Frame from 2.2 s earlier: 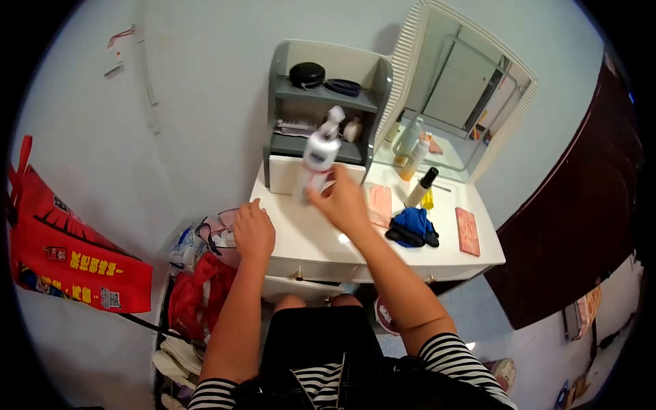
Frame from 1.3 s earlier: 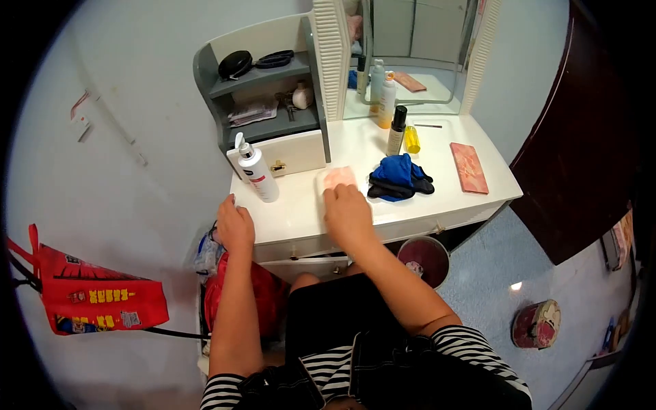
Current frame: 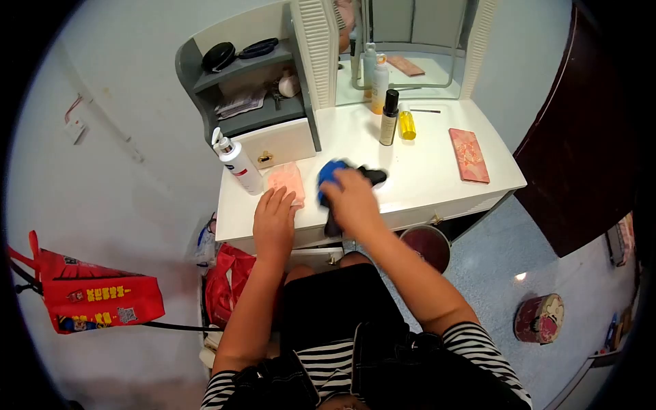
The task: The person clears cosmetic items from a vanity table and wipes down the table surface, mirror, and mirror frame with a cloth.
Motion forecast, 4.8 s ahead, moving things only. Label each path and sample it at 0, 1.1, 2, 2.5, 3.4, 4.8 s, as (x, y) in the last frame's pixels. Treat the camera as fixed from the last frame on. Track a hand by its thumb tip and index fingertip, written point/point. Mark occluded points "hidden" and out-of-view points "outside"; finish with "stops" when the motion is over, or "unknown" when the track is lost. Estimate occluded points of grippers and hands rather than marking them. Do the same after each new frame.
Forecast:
blue and black cloth: (342, 187) (347, 181) (338, 143) (339, 133) (318, 40) (323, 108)
cream bottle with black cap: (388, 118) (315, 113) (312, 163) (315, 164) stops
left hand: (294, 208)/(292, 194) (332, 111)/(317, 105) (331, 181)/(308, 163) stops
right hand: (333, 195)/(326, 186) (345, 189)/(336, 168) (334, 144)/(329, 133) (337, 125)/(338, 118) (320, 35)/(325, 22) (325, 103)/(325, 100)

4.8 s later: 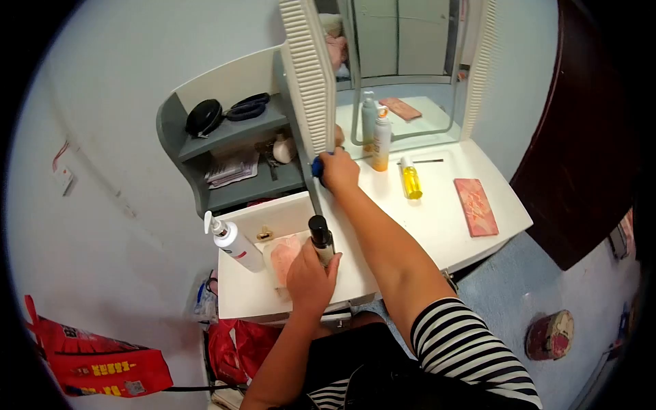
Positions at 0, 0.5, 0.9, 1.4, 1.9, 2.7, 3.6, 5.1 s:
blue and black cloth: (321, 167) (349, 182) (378, 223) (343, 214) (441, 235) stops
cream bottle with black cap: (322, 241) (334, 253) (341, 262) (344, 254) (402, 194) (373, 148) (353, 154) (353, 154)
white and orange sunscreen spray can: (381, 140) (381, 140) (381, 140) (381, 140) (381, 140) (381, 140) (342, 153) (343, 168)
left hand: (339, 257)/(314, 239) (338, 256)/(313, 239) (331, 259)/(314, 242) (329, 257)/(310, 240) (371, 203)/(354, 191) (352, 171)/(337, 153) (356, 173)/(320, 151) (356, 196)/(331, 178)
right hand: (323, 163)/(322, 159) (351, 190)/(350, 187) (386, 226)/(373, 213) (354, 226)/(341, 222) (451, 244)/(447, 241) stops

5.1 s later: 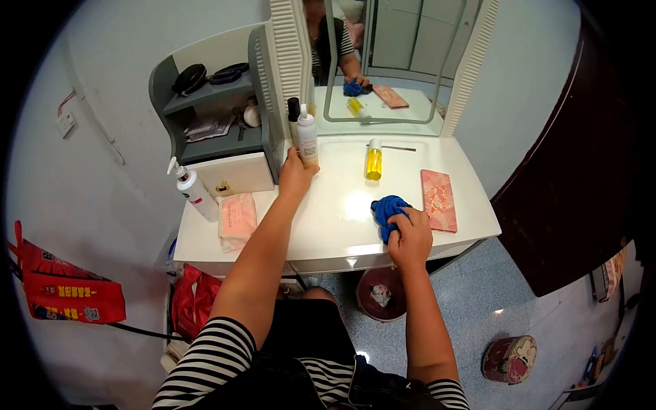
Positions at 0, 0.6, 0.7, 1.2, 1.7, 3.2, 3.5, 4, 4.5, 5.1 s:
blue and black cloth: (392, 215) (391, 215) (391, 216) (391, 216) (390, 215) (390, 216) (390, 215) (387, 210) (402, 195) (402, 195)
white and orange sunscreen spray can: (308, 139) (300, 135) (300, 135) (305, 138) (306, 139) (305, 140) (305, 141) (298, 144) (316, 146) (291, 145)
left hand: (317, 168)/(296, 148) (309, 165)/(281, 141) (308, 164)/(283, 142) (317, 169)/(307, 154) (320, 172)/(312, 156) (321, 174)/(310, 157) (320, 174)/(310, 158) (317, 173)/(298, 153) (326, 180)/(311, 153) (290, 206)/(298, 195)
right hand: (398, 229)/(394, 223) (397, 230)/(394, 222) (397, 230)/(393, 222) (398, 230)/(394, 222) (398, 230)/(392, 221) (398, 230)/(393, 222) (398, 229)/(393, 221) (395, 225)/(392, 209) (327, 170)/(345, 147) (295, 154)/(311, 141)

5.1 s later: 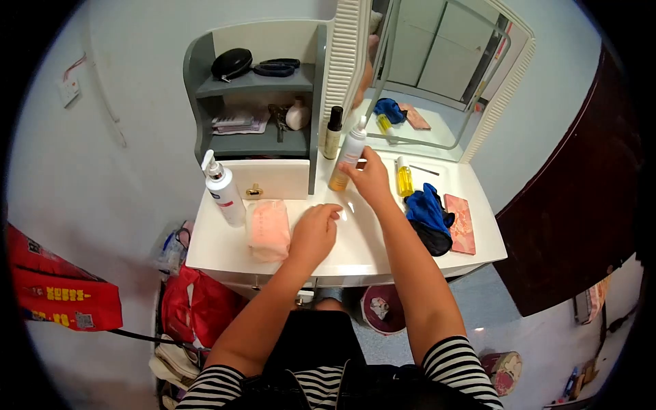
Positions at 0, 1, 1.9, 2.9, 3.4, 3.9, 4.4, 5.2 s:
blue and black cloth: (429, 218) (429, 218) (429, 218) (429, 218) (429, 218) (423, 206) (351, 207) (410, 167)
white and orange sunscreen spray can: (347, 158) (329, 142) stops
small yellow bottle with white cap: (404, 177) (397, 170) (346, 137) stops
thin metal cosmetic tool: (421, 169) (421, 169) (418, 168) (347, 169) (291, 176) hidden hidden hidden
left hand: (329, 219)/(337, 208) (333, 221)/(341, 217) (335, 220)/(342, 217) (333, 217)/(340, 214) (303, 190)/(291, 172) (304, 156)/(303, 139) (321, 218)/(326, 206) (327, 226)/(329, 219)
right hand: (337, 165)/(352, 154) (390, 171)/(401, 168) (410, 163)/(410, 165) (348, 167)/(340, 167) (301, 147)/(301, 146) (419, 209)/(428, 192) (352, 220)/(348, 203) (394, 169)/(401, 159)

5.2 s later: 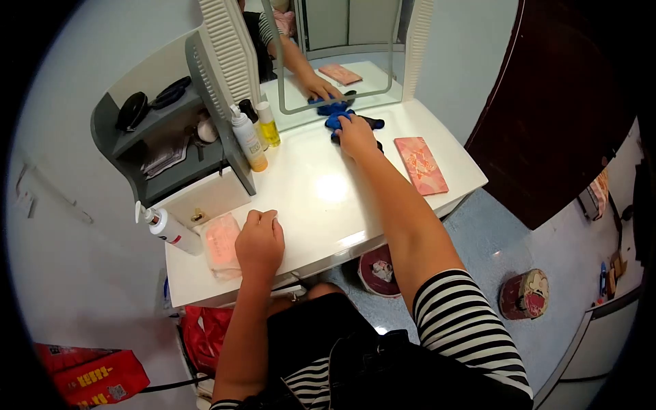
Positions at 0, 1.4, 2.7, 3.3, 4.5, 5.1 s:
blue and black cloth: (347, 126) (338, 146) (338, 146) hidden hidden (346, 129)
pink patterned makeup palette: (421, 165) (264, 237) (251, 160) (151, 71) (140, 88) (153, 77)
left hand: (274, 221)/(274, 214) (255, 266)/(244, 247) (255, 287)/(237, 266) (190, 287)/(182, 272) (137, 277)/(131, 260) (281, 262)/(290, 248)
right hand: (331, 135)/(335, 121) (269, 234)/(276, 218) (286, 199)/(285, 187) (166, 49)/(167, 43) (146, 70)/(137, 58) (337, 147)/(342, 125)

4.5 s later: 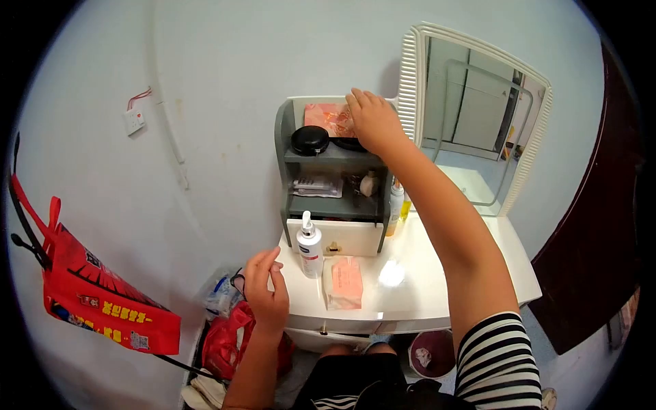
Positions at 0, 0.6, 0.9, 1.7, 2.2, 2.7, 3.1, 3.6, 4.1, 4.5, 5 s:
blue and black cloth: hidden (453, 226) (401, 237) (522, 247) (405, 266) (517, 275) (429, 284) (541, 277) (435, 258) (462, 236) (517, 285)
pink patterned makeup palette: (334, 120) (348, 119) stops
left hand: (275, 268)/(279, 251) (401, 308)/(413, 299) (415, 284)/(415, 268) (418, 284)/(417, 270) (392, 274)/(392, 256) (400, 279)/(403, 261) (393, 276)/(398, 261) (398, 277)/(402, 262) (397, 278)/(402, 265) (399, 279)/(405, 265) (396, 280)/(400, 271)
right hand: (356, 113)/(353, 98) (447, 239)/(455, 223) (403, 253)/(404, 239) (522, 251)/(523, 248) (407, 294)/(407, 281) (512, 283)/(514, 276) (431, 306)/(436, 297) (542, 279)/(544, 275) (434, 275)/(435, 261) (450, 244)/(452, 242) (511, 294)/(516, 286)

